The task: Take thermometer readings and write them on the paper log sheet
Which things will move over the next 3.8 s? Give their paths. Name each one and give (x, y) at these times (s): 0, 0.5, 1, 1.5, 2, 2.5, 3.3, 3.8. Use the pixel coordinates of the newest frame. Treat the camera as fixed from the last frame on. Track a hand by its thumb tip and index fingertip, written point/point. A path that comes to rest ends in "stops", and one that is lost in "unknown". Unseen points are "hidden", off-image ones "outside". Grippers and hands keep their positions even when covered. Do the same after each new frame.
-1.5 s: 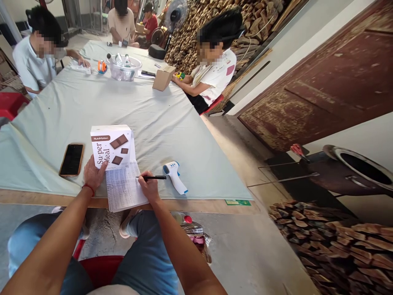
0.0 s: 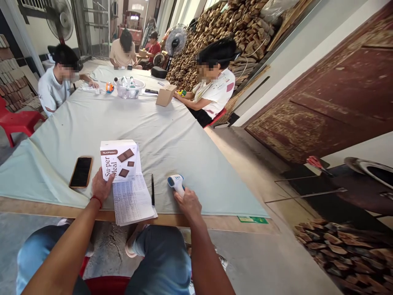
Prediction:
black pen: (153, 190) (153, 190) (153, 190) (153, 190) (153, 190) (153, 190) (153, 190) (161, 183)
white and blue infrared thermometer: (177, 187) (135, 183) (126, 184) (125, 184) (143, 181) (168, 178) (183, 188) (183, 188)
right hand: (177, 192)/(179, 192) (130, 191)/(131, 193) (124, 190)/(123, 191) (122, 191)/(122, 188) (137, 186)/(137, 193) (161, 183)/(160, 184) (155, 186)/(157, 182) (162, 185)/(158, 176)

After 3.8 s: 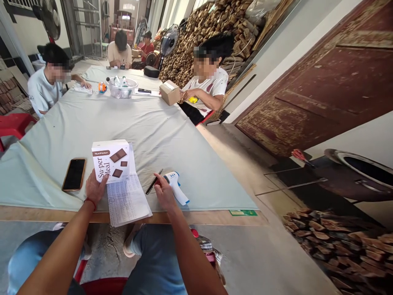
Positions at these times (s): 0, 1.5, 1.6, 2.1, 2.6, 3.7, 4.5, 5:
black pen: (154, 182) (160, 185) (162, 185) (161, 185) (160, 188) (155, 187) stops
right hand: (155, 184)/(151, 175) (146, 185)/(146, 187) (147, 185)/(147, 186) (146, 185)/(146, 186) (145, 187)/(145, 187) (143, 188)/(142, 191) stops

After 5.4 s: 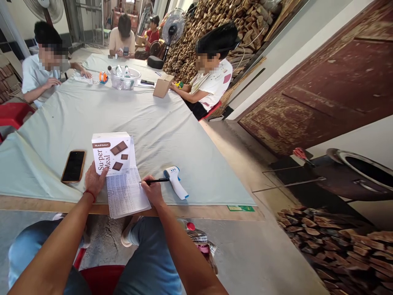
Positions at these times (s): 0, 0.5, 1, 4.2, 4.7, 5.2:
black pen: (156, 180) (155, 180) (156, 180) (145, 182) stops

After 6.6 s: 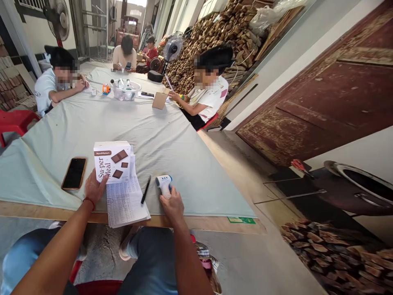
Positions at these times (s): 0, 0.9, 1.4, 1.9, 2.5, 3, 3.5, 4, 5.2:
black pen: (146, 190) (146, 190) (146, 190) (146, 190) (146, 190) (146, 190) (146, 190) (148, 190) (155, 194)
white and blue infrared thermometer: (165, 186) (161, 189) (132, 188) (124, 168) (123, 168) (139, 177) (171, 189) (178, 191) (178, 191)
right hand: (163, 196)/(170, 186) (157, 199)/(155, 193) (124, 195)/(127, 201) (116, 173)/(119, 179) (116, 175)/(118, 179) (133, 184)/(134, 182) (170, 195)/(175, 187) (145, 190)/(146, 183) (152, 181)/(145, 182)

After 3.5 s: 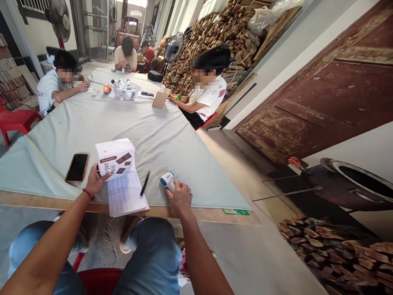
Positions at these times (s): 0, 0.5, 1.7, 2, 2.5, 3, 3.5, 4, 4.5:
white Super Meal box: (115, 159) hidden (107, 151) (107, 151) (107, 151) (108, 147) (110, 144) (118, 144) (137, 157)
black pen: (145, 184) (146, 182) (152, 183) (153, 186) (154, 183) (136, 173) (124, 182) (143, 183) (153, 180)
right hand: (167, 189)/(172, 181) (143, 184)/(144, 178) (150, 174)/(144, 176) (141, 178)/(142, 179) (145, 172)/(142, 168) (128, 168)/(131, 161) (120, 175)/(123, 168) (133, 175)/(139, 167) (135, 173)/(147, 165)

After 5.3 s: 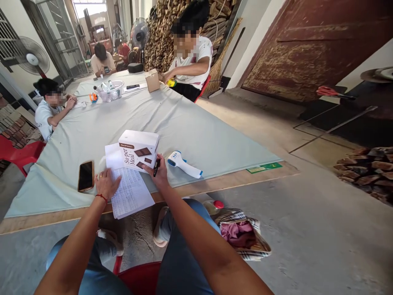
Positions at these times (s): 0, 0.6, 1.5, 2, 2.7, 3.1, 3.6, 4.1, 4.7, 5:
white Super Meal box: (138, 152) (136, 154) (116, 157) stops
black pen: (156, 167) (156, 168) (152, 172) (155, 172) (150, 177) stops
left hand: (119, 176)/(112, 169) (112, 175)/(112, 170) (110, 178)/(108, 166) (131, 190)/(132, 185) stops
right hand: (142, 165)/(154, 155) (141, 168)/(152, 156) (141, 163)/(139, 159) (141, 179)/(141, 178) (138, 184)/(139, 185) stops

